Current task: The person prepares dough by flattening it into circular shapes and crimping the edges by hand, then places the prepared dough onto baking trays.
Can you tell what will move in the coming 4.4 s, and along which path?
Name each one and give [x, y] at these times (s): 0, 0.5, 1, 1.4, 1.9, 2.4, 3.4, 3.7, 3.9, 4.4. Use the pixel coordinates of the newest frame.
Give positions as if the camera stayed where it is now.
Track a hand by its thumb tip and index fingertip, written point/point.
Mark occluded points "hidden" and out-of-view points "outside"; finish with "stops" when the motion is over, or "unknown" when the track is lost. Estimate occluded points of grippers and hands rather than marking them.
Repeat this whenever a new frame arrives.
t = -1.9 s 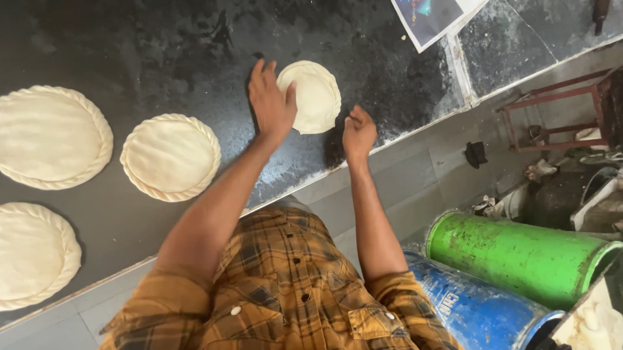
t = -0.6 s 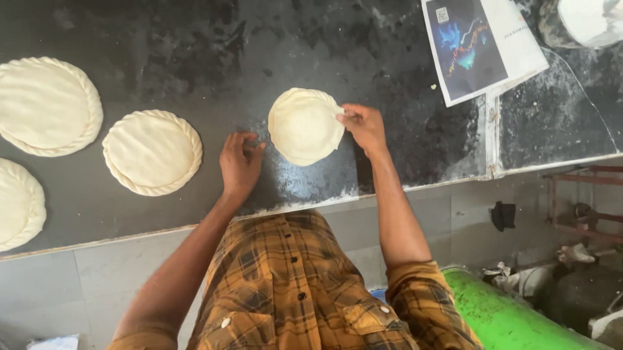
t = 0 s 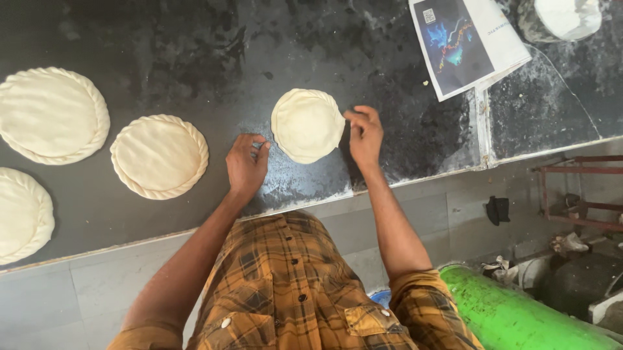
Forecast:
small round dough base: [308, 125] [304, 123] [302, 120] [304, 121] [304, 119] [303, 116] [306, 114] stops
left hand: [268, 145]/[262, 141] [266, 142]/[262, 140] [266, 142]/[262, 139] [267, 142]/[264, 138] [269, 140]/[265, 138] [271, 138]/[267, 135] [273, 137]/[270, 135] [275, 136]/[272, 134] stops
right hand: [349, 127]/[343, 115] [338, 143]/[331, 126] [334, 131]/[336, 121] [336, 131]/[342, 126] [334, 142]/[336, 132] [327, 152]/[326, 136] [325, 139]/[331, 137] [319, 149]/[320, 139] [328, 145]/[334, 142] [311, 145]/[310, 140]

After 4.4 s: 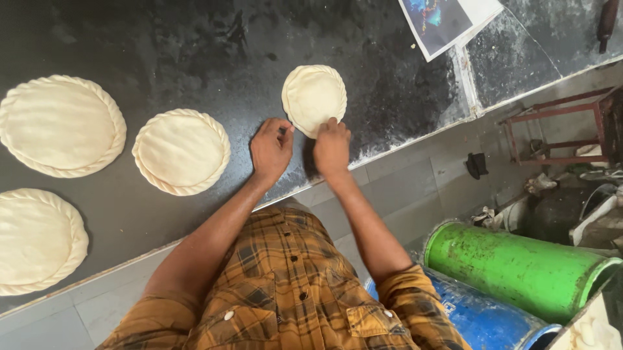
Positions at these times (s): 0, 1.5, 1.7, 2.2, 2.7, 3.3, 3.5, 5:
small round dough base: [314, 100] [301, 125] [300, 125] [299, 122] [297, 119] [295, 117] stops
left hand: [290, 128]/[288, 126] [271, 147]/[261, 136] [272, 148]/[263, 137] [270, 147]/[263, 139] [269, 145]/[262, 137] [267, 143]/[261, 136] [266, 143]/[260, 136] [272, 142]/[268, 136]
right hand: [321, 134]/[319, 130] [328, 115]/[330, 107] [334, 127]/[328, 117] [333, 118]/[333, 111] [332, 126]/[336, 118] [329, 130]/[336, 121] [323, 128]/[325, 122] [310, 149]/[312, 139]

